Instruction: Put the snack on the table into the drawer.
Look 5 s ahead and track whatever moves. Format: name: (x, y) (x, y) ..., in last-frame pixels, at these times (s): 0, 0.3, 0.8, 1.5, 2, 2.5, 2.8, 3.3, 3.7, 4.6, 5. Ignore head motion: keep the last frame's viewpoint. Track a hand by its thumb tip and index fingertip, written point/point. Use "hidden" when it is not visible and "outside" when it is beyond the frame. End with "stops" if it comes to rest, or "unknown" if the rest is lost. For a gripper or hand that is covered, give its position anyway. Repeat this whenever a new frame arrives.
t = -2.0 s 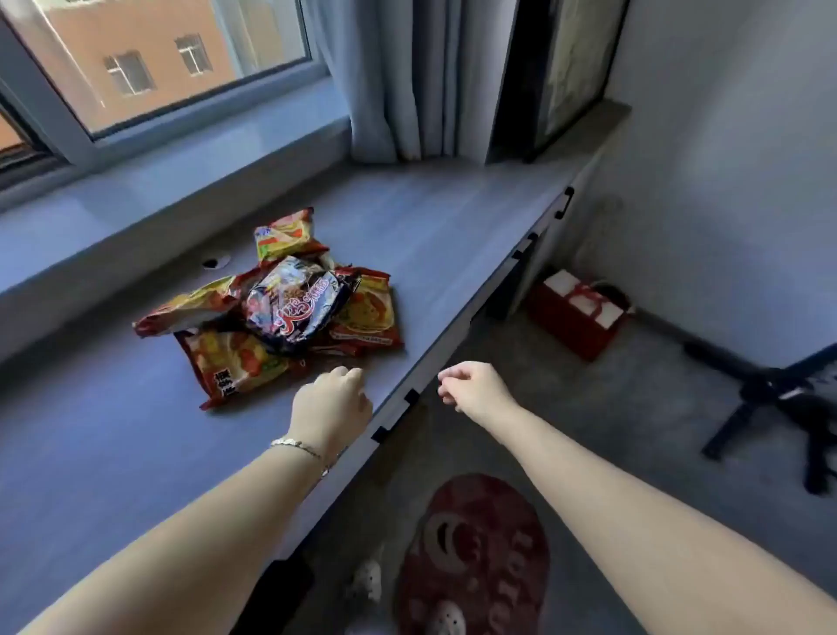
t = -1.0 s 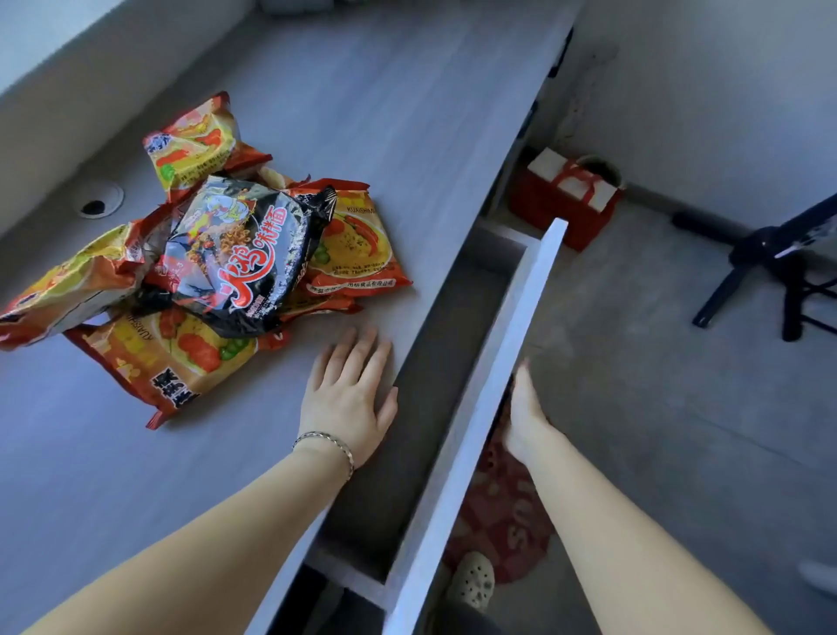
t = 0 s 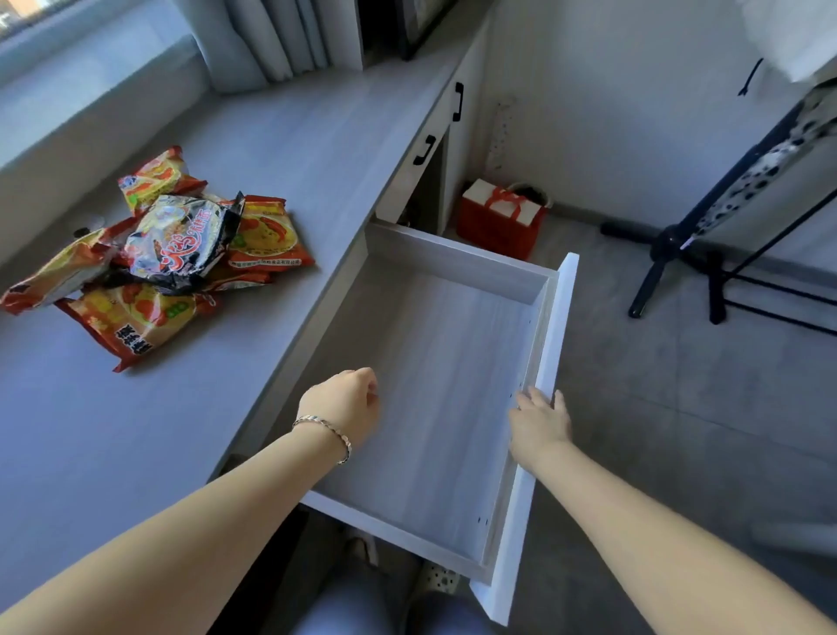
gray wooden drawer: (425, 393) (421, 354) stops
black noodle packet: (179, 241) (179, 241) (181, 233) (313, 213) (471, 370) (463, 414) stops
orange noodle packet: (133, 318) (133, 318) (133, 306) (136, 271) (376, 334) (353, 377) stops
orange noodle packet: (264, 236) (264, 236) (264, 236) (264, 236) (264, 236) (264, 236) (260, 222) (325, 230) (457, 343) (444, 352) (444, 352)
orange noodle packet: hidden hidden hidden (209, 250) (209, 250) (209, 250) (213, 252) (244, 247) (384, 302) (395, 353) (395, 353)
orange noodle packet: (63, 268) (63, 268) (63, 268) (63, 268) (63, 268) (63, 268) (63, 268) (63, 268) (63, 268) (69, 255) (118, 254)
orange noodle packet: hidden hidden hidden hidden (135, 286) (135, 286) (135, 286) (135, 286) (135, 286) (142, 285) (169, 285)
left hand: (365, 386)/(372, 384) (265, 333)/(262, 294) (182, 319)/(124, 273) (175, 292)/(125, 218) (394, 356)/(368, 300) (354, 298)/(355, 297) (241, 293)/(225, 229) (219, 267)/(238, 249) (360, 317)/(376, 311) (102, 272)/(74, 234) (113, 305)/(103, 267)
right hand: (523, 437)/(514, 412) (416, 353)/(415, 351) (151, 292)/(158, 202) (295, 230)/(305, 189) (436, 391)/(449, 351) (389, 289)/(383, 277) (235, 245)/(274, 207) (305, 246)/(341, 219) (433, 352)/(464, 353) (139, 277)/(188, 260) (163, 278)/(184, 271)

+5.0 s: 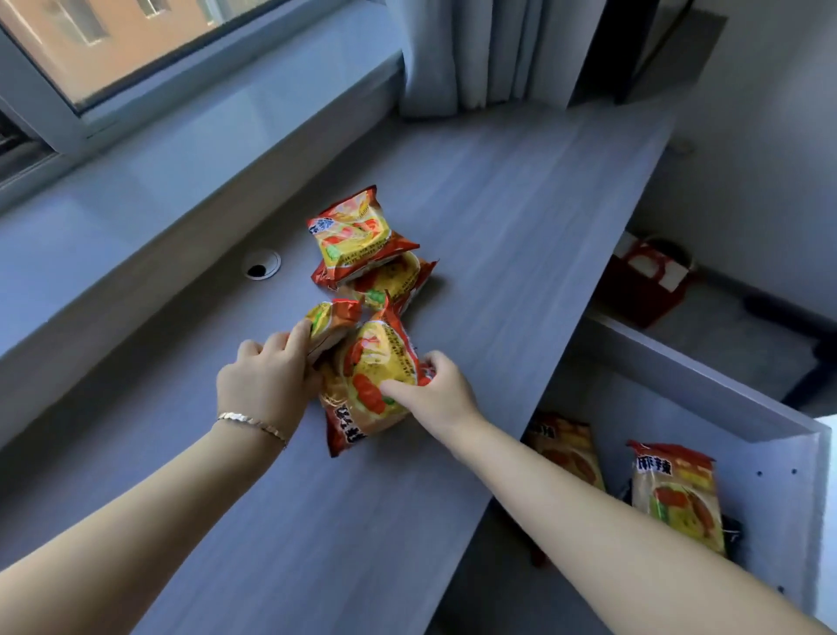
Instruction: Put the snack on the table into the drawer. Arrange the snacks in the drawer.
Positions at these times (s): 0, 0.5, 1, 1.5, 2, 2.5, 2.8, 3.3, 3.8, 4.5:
orange noodle packet: (320, 330) (617, 429) (585, 464) (585, 464) (585, 464) (585, 464) (585, 464) (585, 464) (585, 464) (580, 515)
orange noodle packet: (370, 377) (692, 485) (671, 484) stops
orange noodle packet: (354, 236) (354, 236) (354, 236) (356, 229) (472, 258) (651, 466) (689, 509) (522, 603) (502, 607) (544, 625)
orange noodle packet: (392, 280) (392, 280) (392, 280) (394, 287) (481, 336) (700, 479) (691, 464) stops
left hand: (308, 394)/(303, 343) (571, 503)/(602, 446) (584, 406)/(573, 412) (366, 277)/(359, 231) (454, 285)/(458, 273) (587, 540)/(618, 496) (635, 555)/(649, 531) (489, 582)/(483, 560) (472, 593)/(494, 531) (564, 473)/(558, 493)
right hand: (381, 383)/(402, 374) (695, 495)/(687, 500) (648, 419)/(646, 406) (365, 316)/(407, 249) (473, 365)/(513, 303) (705, 496)/(735, 481) (670, 499)/(655, 477) (512, 593)/(525, 551) (535, 555)/(515, 536) (601, 538)/(600, 546)

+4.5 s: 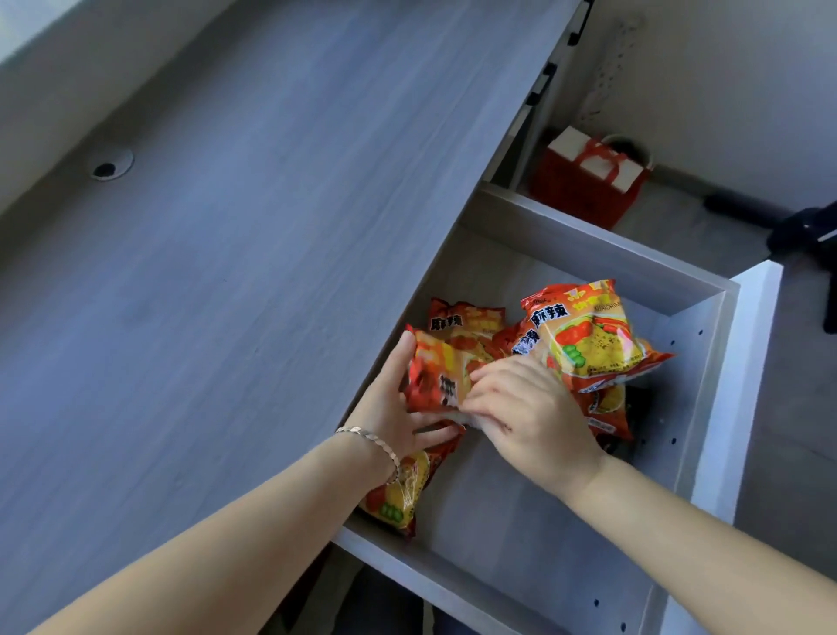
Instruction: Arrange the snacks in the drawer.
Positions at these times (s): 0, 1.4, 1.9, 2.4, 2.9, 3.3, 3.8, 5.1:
orange noodle packet: (445, 393) (445, 393) (445, 393) (445, 393) (445, 393) (445, 393) (445, 393) (426, 396)
orange noodle packet: (467, 327) (461, 352) (518, 483) (475, 525) (497, 542) (497, 542) hidden hidden
orange noodle packet: (442, 377) (393, 472) stops
orange noodle packet: (588, 333) (588, 333) (588, 333) (588, 333) (581, 323) (477, 473) (476, 534) (482, 532)
left hand: (431, 340)/(440, 368) (424, 401)/(395, 381) (472, 462)/(461, 439) (409, 499)/(419, 428) (405, 498)/(418, 428) (407, 499)/(420, 430) (415, 478)/(418, 428) (442, 418)/(434, 355)
right hand: (466, 399)/(468, 407) (478, 378)/(470, 376) (528, 474)/(533, 434) (480, 496)/(490, 481) (535, 337)/(617, 283) (485, 533)/(493, 425) (441, 501)/(466, 462) (536, 367)/(588, 301)

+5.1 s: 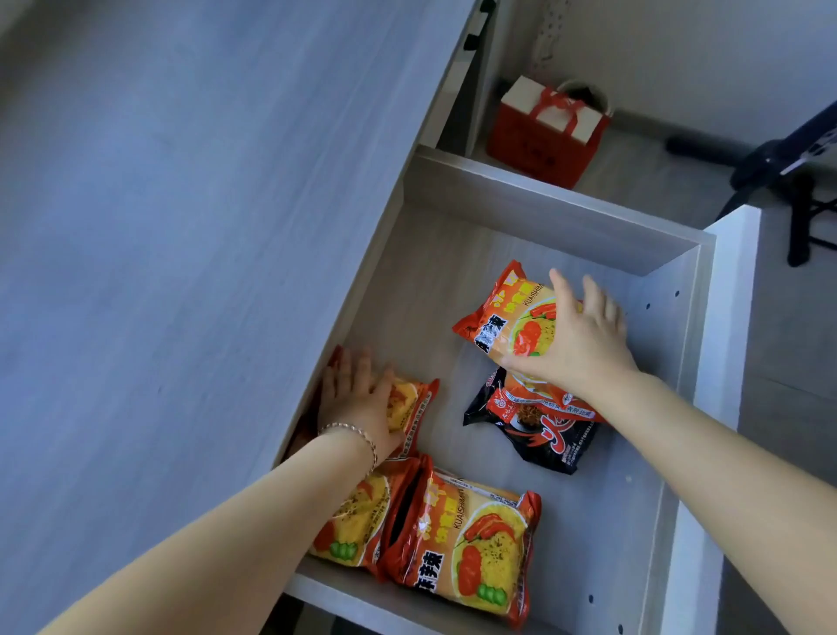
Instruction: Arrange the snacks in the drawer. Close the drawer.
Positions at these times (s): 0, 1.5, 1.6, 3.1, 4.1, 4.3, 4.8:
black noodle packet: (536, 426) (536, 426) (536, 426) (442, 304) (414, 304) (404, 307) (403, 307)
orange noodle packet: (552, 390) (552, 390) (552, 390) (492, 438) (481, 432) stops
orange noodle packet: (523, 325) (364, 409) (370, 411) stops
right hand: (501, 357)/(553, 274) (360, 398)/(390, 395) (390, 372)/(407, 362) (456, 460)/(468, 388) (430, 313)/(448, 313) (419, 340)/(440, 316) (675, 384)/(716, 358)

